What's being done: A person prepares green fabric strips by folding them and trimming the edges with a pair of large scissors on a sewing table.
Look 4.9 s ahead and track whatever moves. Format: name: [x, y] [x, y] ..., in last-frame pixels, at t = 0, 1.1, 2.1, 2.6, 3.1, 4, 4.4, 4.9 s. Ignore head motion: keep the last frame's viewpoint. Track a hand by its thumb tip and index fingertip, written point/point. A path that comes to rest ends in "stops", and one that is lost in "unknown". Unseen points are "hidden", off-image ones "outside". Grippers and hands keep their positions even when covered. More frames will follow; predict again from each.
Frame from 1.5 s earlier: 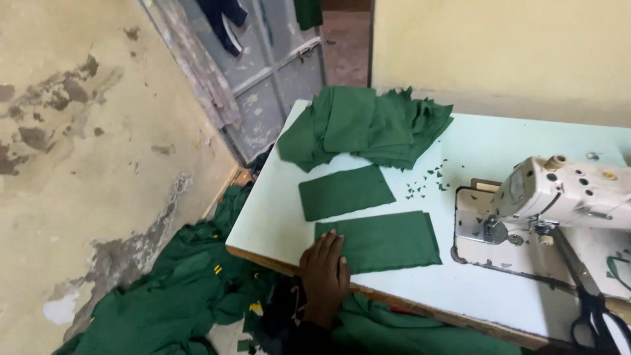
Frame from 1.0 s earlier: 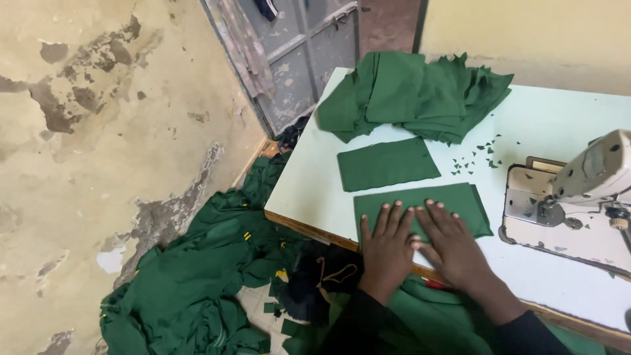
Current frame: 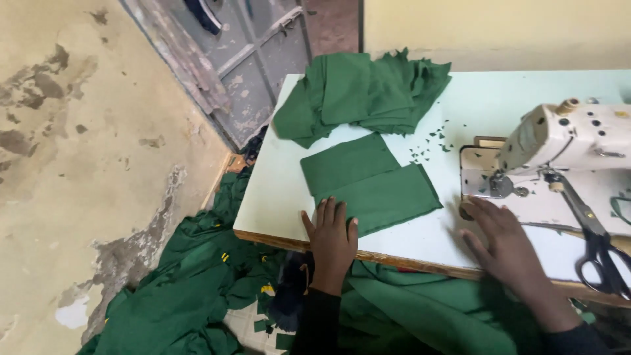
large black-handled scissors: [592, 232] outside [510, 296] outside [543, 327] [514, 301] [504, 298] [484, 271]
green fabric strip: [380, 201] [429, 247] [417, 245] [437, 226] [436, 233] [437, 235] [443, 245] [444, 249]
left hand: [354, 217]/[348, 204] [474, 245]/[466, 222] [476, 246]/[466, 225] [471, 227]/[451, 198] [472, 245]/[436, 199] [449, 220]/[433, 188] [461, 238]/[438, 207] [461, 241]/[441, 207]
right hand: [465, 234]/[465, 202] outside [507, 323]/[518, 344] outside outside/[540, 339] [511, 330]/[511, 338] [500, 328]/[504, 312] [482, 294]/[482, 289]

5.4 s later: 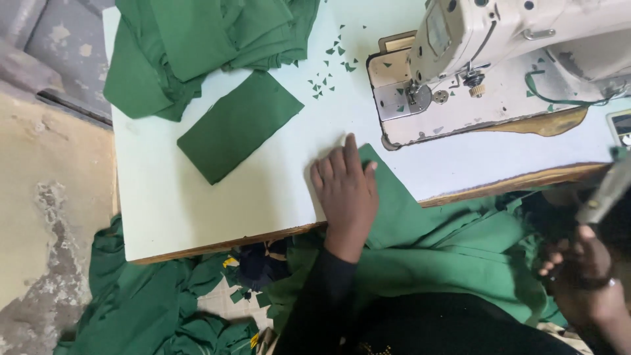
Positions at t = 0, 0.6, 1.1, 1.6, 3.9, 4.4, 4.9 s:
large black-handled scissors: [592, 215] [463, 229] [525, 214] [540, 181] [521, 107] stops
green fabric strip: [380, 197] [381, 239] [377, 160] outside stops
green fabric strip: hidden hidden hidden hidden [491, 285] [459, 242] [433, 176]
left hand: [372, 166]/[354, 146] [411, 237]/[415, 228] [350, 98]/[346, 93] [280, 138]/[279, 129] [318, 287]/[317, 286] [236, 264]/[237, 276] [256, 186]/[257, 193]
right hand: [574, 234]/[567, 257] [465, 292]/[493, 248] [510, 247]/[527, 251] [524, 207]/[527, 207] unknown

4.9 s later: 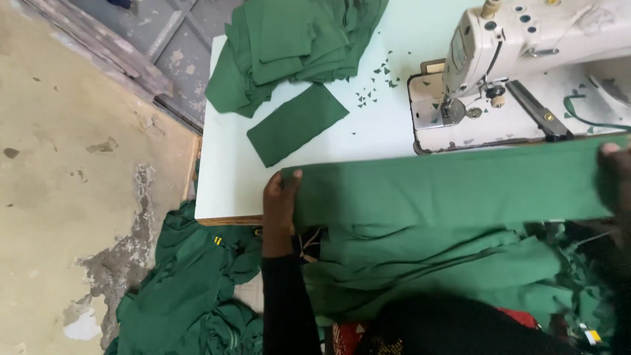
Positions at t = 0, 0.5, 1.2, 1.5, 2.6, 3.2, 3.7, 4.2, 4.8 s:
green fabric strip: [454, 187] [432, 195] [437, 201] [464, 217] [477, 233] [343, 168] [342, 158] [329, 162] [332, 157]
left hand: [299, 174]/[299, 182] [397, 210]/[398, 208] [436, 228]/[446, 217] [417, 187]/[444, 178] [380, 238]/[377, 231] [288, 228]/[301, 217] [321, 192]/[303, 171] [304, 196]/[286, 173] [306, 179]/[303, 166]
right hand: [589, 141]/[589, 161] [476, 205]/[469, 206] [450, 253]/[465, 212] [499, 217]/[493, 210] [556, 210]/[560, 194] [407, 166]/[389, 156] [357, 173]/[356, 137] [359, 188]/[358, 150] [480, 178]/[477, 152]

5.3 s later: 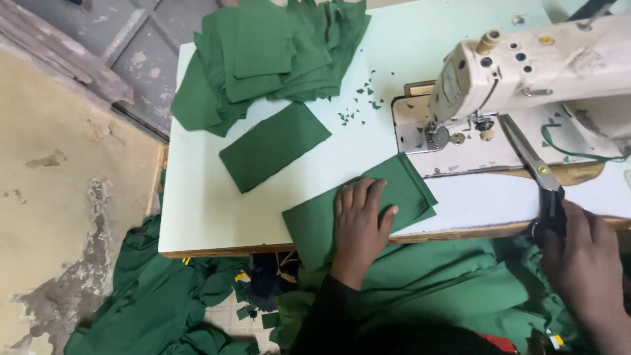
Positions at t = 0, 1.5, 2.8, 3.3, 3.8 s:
large black-handled scissors: [548, 183] [483, 246] [485, 258] [511, 277] [545, 237]
green fabric strip: [357, 209] [371, 220] [403, 255] [382, 233] [256, 45]
left hand: [394, 204]/[382, 183] [428, 216]/[415, 191] [424, 227]/[421, 221] [411, 187]/[412, 178] [295, 144]/[262, 130]
right hand: [547, 233]/[564, 203] [482, 274]/[494, 299] [473, 320]/[506, 281] [494, 315]/[531, 324] [537, 252]/[552, 245]

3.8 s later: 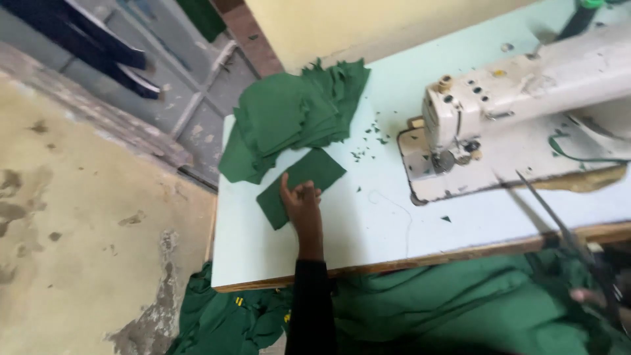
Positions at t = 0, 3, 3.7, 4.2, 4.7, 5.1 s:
large black-handled scissors: [577, 248] [525, 173] stops
green fabric strip: hidden [483, 247] [416, 245] [434, 264] [483, 243] [450, 235]
left hand: [310, 185]/[284, 177] [303, 264]/[293, 245] [405, 270]/[397, 265] [403, 243]/[416, 235] [405, 233]/[398, 228] [389, 266]/[359, 254]
right hand: [567, 265]/[586, 257] outside [428, 261]/[421, 249] [453, 266]/[449, 251] [544, 215]/[537, 206] [532, 183]/[525, 177]

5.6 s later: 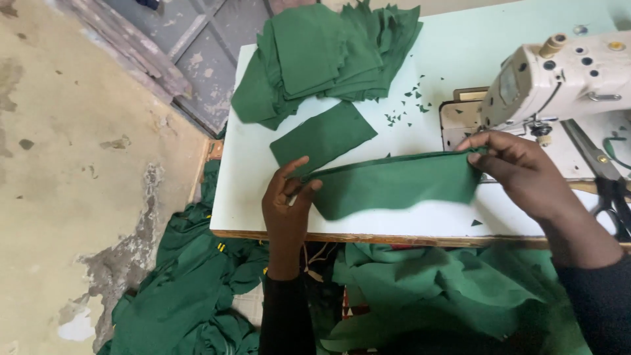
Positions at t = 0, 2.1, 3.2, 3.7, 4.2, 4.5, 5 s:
large black-handled scissors: [603, 170] [610, 182] [520, 296] [599, 267] [576, 319] [555, 285] [536, 269]
green fabric strip: [396, 183] [370, 181] [429, 208] [426, 202] [437, 196] stops
left hand: [318, 183]/[307, 163] [414, 175]/[393, 150] [484, 218]/[462, 184] [470, 231]/[485, 211] [455, 191]/[411, 151] [460, 199]/[411, 151] [462, 206]/[414, 152]
right hand: [475, 158]/[459, 153] [616, 230]/outside [522, 315]/[534, 342] [599, 282]/[568, 296] [567, 352]/[579, 348] [546, 314]/[556, 299] [528, 295]/[537, 281]

